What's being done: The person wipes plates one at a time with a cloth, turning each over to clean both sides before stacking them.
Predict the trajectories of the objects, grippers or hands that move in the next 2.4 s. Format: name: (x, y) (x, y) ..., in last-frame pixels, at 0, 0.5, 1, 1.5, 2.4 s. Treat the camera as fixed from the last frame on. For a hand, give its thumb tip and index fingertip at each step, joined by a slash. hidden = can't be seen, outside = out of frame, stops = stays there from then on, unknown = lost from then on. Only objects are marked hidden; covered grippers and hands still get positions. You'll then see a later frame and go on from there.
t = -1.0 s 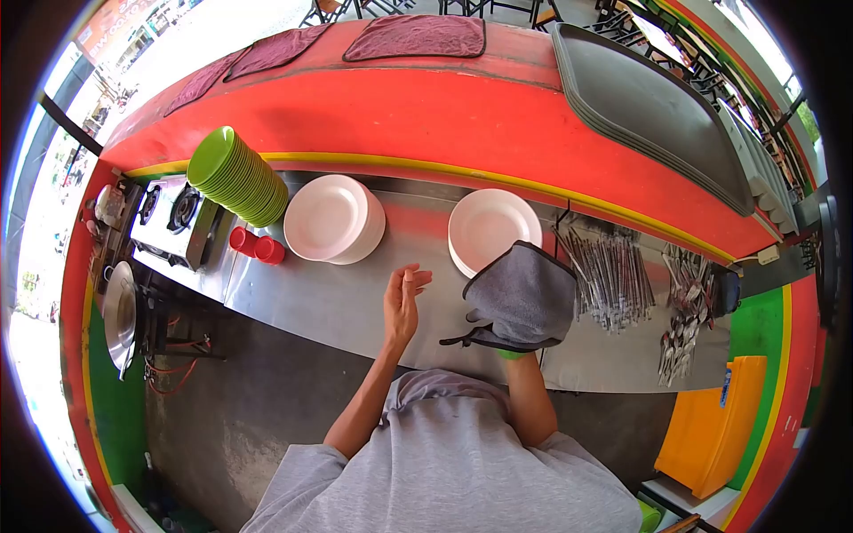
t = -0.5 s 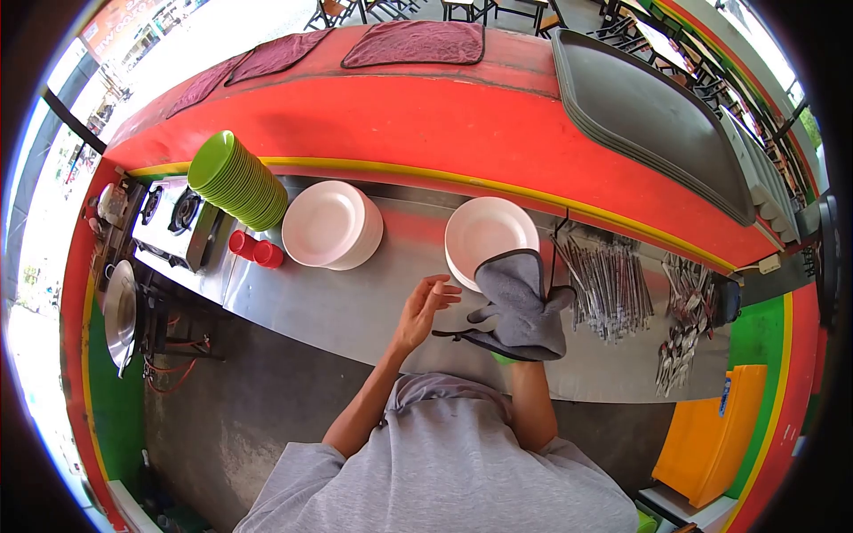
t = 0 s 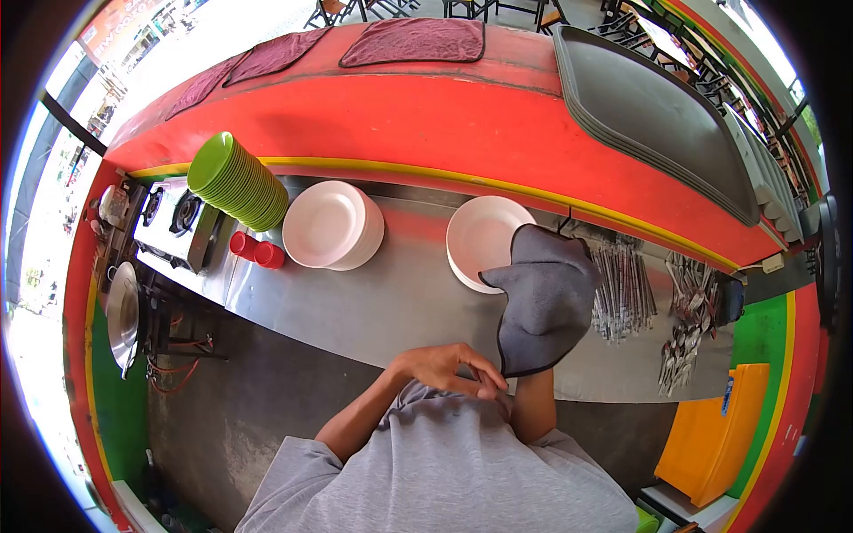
dark gray cloth: (544, 298) (556, 312) (539, 297) (537, 299) (526, 319)
white plate: (490, 241) (490, 241) (493, 241) (496, 240) (467, 248)
left hand: (485, 394)/(500, 388) (441, 257)/(439, 244) (456, 247)/(448, 234) (454, 242)/(449, 236) (408, 245)/(419, 235)
right hand: (521, 293)/(530, 287) (548, 288)/(555, 289) (531, 264)/(542, 260) (528, 258)/(544, 249) (518, 293)/(517, 279)

